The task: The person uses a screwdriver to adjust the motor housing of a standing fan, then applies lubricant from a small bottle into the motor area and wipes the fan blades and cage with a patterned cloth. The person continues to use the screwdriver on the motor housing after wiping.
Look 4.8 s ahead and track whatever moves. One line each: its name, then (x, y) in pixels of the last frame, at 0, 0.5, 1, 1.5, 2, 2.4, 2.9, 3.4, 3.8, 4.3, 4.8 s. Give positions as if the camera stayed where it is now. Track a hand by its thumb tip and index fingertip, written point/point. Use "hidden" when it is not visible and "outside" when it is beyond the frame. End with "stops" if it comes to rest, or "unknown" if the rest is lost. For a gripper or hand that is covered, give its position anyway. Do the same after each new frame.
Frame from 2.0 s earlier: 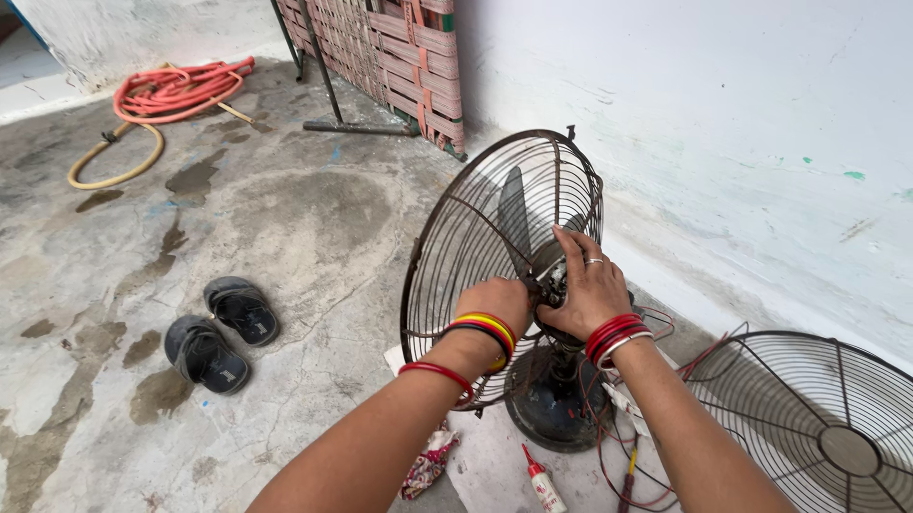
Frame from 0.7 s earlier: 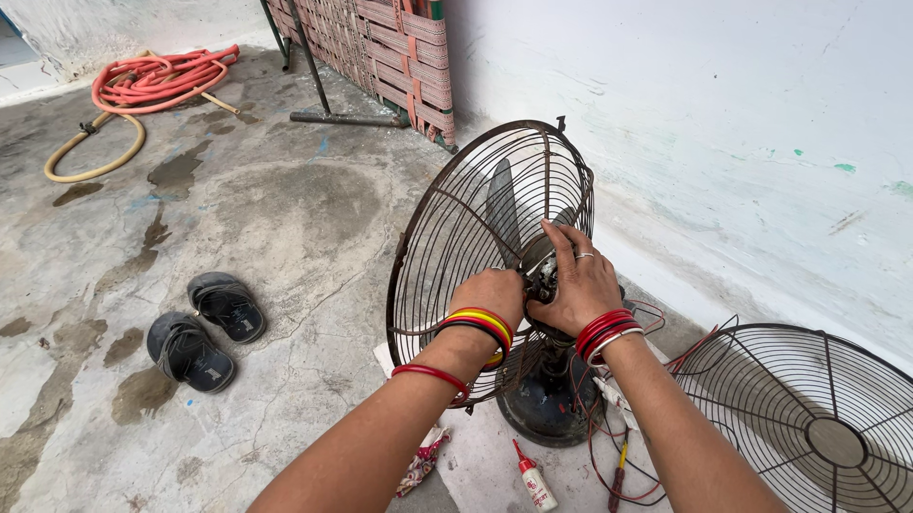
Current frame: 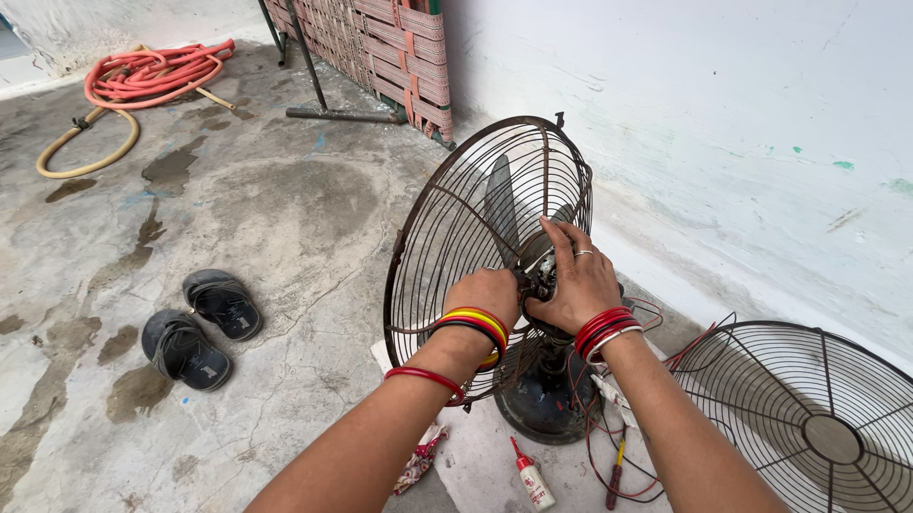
left hand: (506, 295)/(501, 298) (509, 294)/(502, 292) (513, 291)/(507, 288) (521, 293)/(516, 293) (520, 292)/(507, 288) (513, 294)/(504, 289) (514, 292)/(505, 284) (511, 289)/(506, 283) (517, 286)/(512, 284) (522, 305)/(516, 304) (510, 298)/(507, 297)

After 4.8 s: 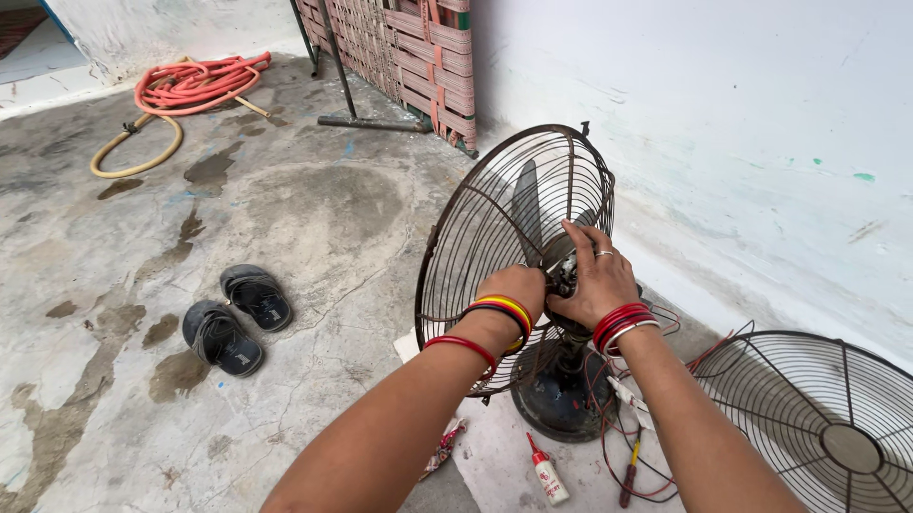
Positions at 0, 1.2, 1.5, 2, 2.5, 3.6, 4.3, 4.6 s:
left hand: (534, 291)/(531, 291) (536, 295)/(531, 293) (540, 292)/(533, 291) (533, 295)/(529, 291) (538, 292)/(529, 288) (546, 300)/(536, 302) (525, 322)/(536, 306) (541, 325)/(543, 305)
right hand: (552, 303)/(570, 220) (556, 303)/(570, 219) (557, 303)/(570, 218) (557, 303)/(571, 219) (556, 304)/(570, 218) (560, 301)/(569, 216) (553, 318)/(582, 230) (567, 324)/(585, 248)

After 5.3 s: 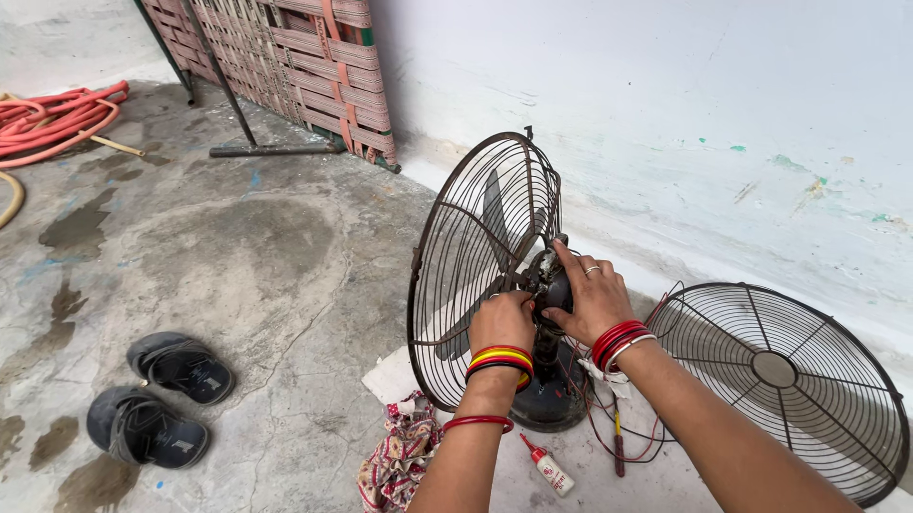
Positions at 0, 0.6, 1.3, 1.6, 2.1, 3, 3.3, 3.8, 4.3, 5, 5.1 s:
small white oil bottle with red nozzle: (549, 469) (549, 469) (549, 469) (549, 469) (543, 464) (523, 427) stops
patterned red and white cloth: (397, 456) (397, 456) (397, 456) (397, 456) (397, 456) (394, 452) (410, 454) (506, 462) (551, 410) (537, 395) (535, 396)
left hand: (529, 301)/(528, 299) (527, 296)/(526, 296) (530, 298)/(529, 299) (542, 315)/(542, 307) (517, 423)/(518, 409) (445, 440)/(432, 416) (431, 428)/(424, 431) (477, 430)/(490, 435) (525, 390)/(531, 386) (568, 421)/(548, 408) (563, 425)/(544, 410)
right hand: (548, 317)/(561, 240) (547, 314)/(558, 238) (550, 315)/(558, 238) (551, 319)/(559, 256) (549, 461)/(540, 417) (522, 441)/(527, 408) (528, 441)/(535, 400) (530, 434)/(532, 409) (558, 401)/(558, 383) (541, 376)/(549, 362) (537, 377)/(540, 362)

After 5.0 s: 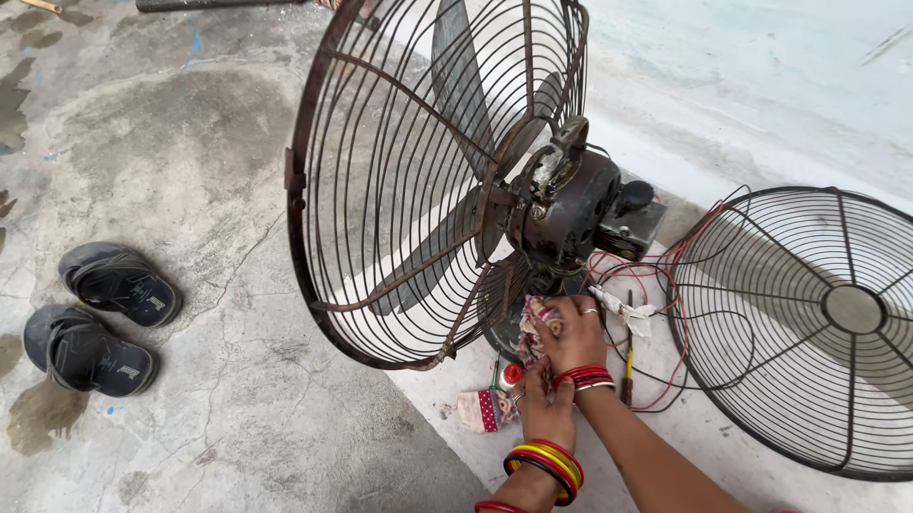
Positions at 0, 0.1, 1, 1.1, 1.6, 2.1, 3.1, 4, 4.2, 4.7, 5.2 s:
small white oil bottle with red nozzle: (511, 376) (511, 376) (511, 376) (510, 377) (509, 379) (521, 365) (550, 365) (559, 360) (574, 368) (616, 378) (615, 377)
patterned red and white cloth: (531, 349) (528, 348) (545, 369) (538, 359) (538, 392) (550, 421) stops
left hand: (567, 379)/(544, 359) (561, 380)/(540, 359) (546, 383)/(548, 372) (541, 387)/(528, 366) (515, 384)/(506, 364) (523, 367)/(510, 354) (512, 320)/(517, 311) (486, 306)/(512, 303) (510, 311)/(533, 294) (567, 330)/(562, 308) (567, 329)/(577, 320)
right hand: (538, 323)/(549, 305) (533, 324)/(539, 305) (551, 362)/(543, 340) (544, 344)/(542, 321) (554, 396)/(537, 361) (534, 390)/(535, 356) (546, 400)/(547, 348) (585, 380)/(564, 350) (610, 375)/(572, 361) (653, 364)/(602, 384) (657, 360)/(609, 376)

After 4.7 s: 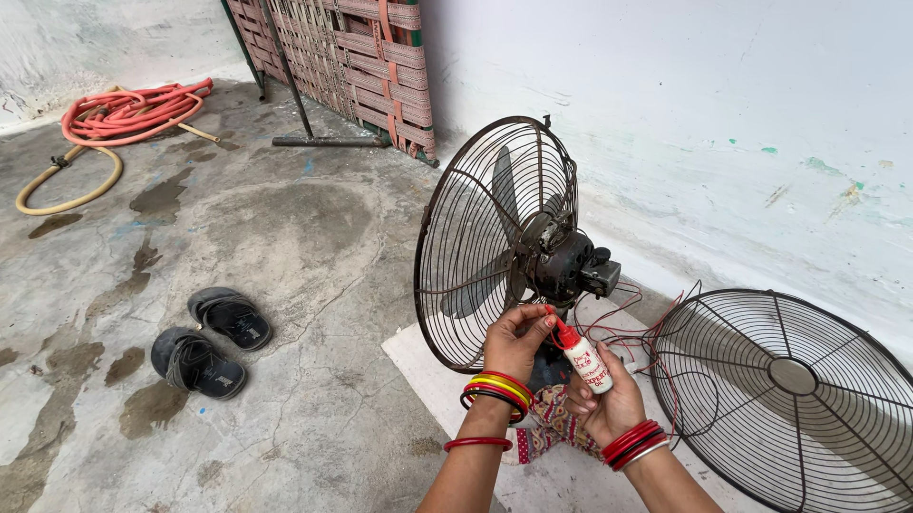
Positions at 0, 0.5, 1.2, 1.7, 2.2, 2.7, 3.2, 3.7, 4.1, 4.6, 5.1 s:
small white oil bottle with red nozzle: (583, 358) (582, 354) (592, 275) (552, 239) (541, 237) (540, 237) (537, 251) (548, 228) (558, 239) (590, 314) (556, 362)
left hand: (552, 321)/(551, 310) (551, 313)/(558, 312) (546, 290)/(544, 280) (541, 274)/(529, 266) (539, 272)/(529, 264) (539, 275)/(531, 267) (539, 277)/(530, 269) (543, 275)/(534, 267) (540, 281)/(531, 273) (549, 319)/(544, 303) (555, 364)/(533, 340)
right hand: (603, 342)/(573, 357) (605, 340)/(579, 355) (597, 278)/(604, 273) (544, 242)/(558, 229) (531, 243)/(548, 226) (530, 245)/(547, 226) (530, 258)/(542, 236) (537, 233)/(554, 217) (554, 241)/(567, 229) (614, 310)/(589, 320) (572, 360)/(540, 365)

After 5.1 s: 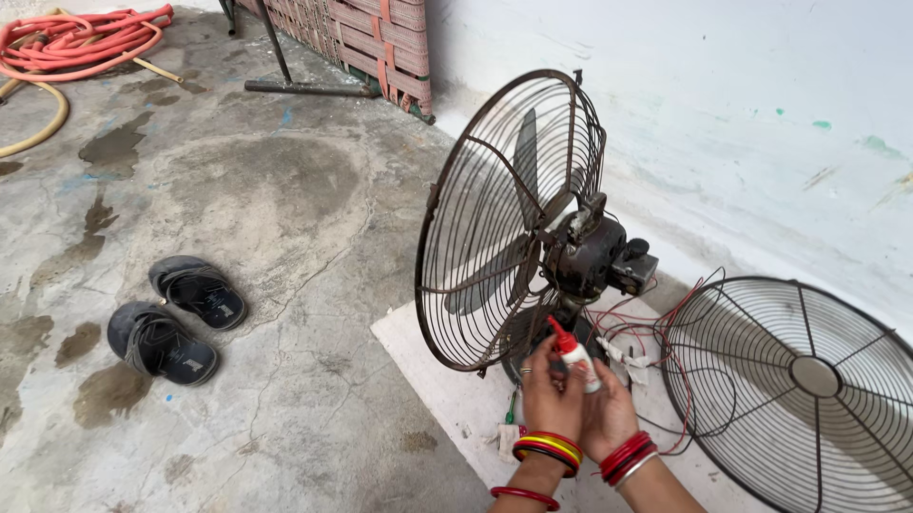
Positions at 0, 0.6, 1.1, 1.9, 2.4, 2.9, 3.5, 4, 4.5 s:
small white oil bottle with red nozzle: (576, 361) (569, 374) (580, 357) (590, 311) (575, 303) (574, 304) (593, 328) (603, 356) (618, 362)
left hand: (580, 367)/(555, 338) (534, 346)/(530, 332) (530, 340)/(527, 328) (566, 335)/(550, 306) (566, 336)/(554, 308) (566, 336)/(553, 308) (559, 337)/(542, 309) (557, 332)/(555, 321) (557, 327)/(559, 320)
right hand: (597, 360)/(558, 363) (589, 370)/(567, 380) (604, 356)/(586, 362) (591, 315)/(601, 307) (568, 307)/(588, 294) (566, 308)/(586, 295) (606, 328)/(603, 331) (627, 353)/(609, 360) (645, 361)/(631, 370)

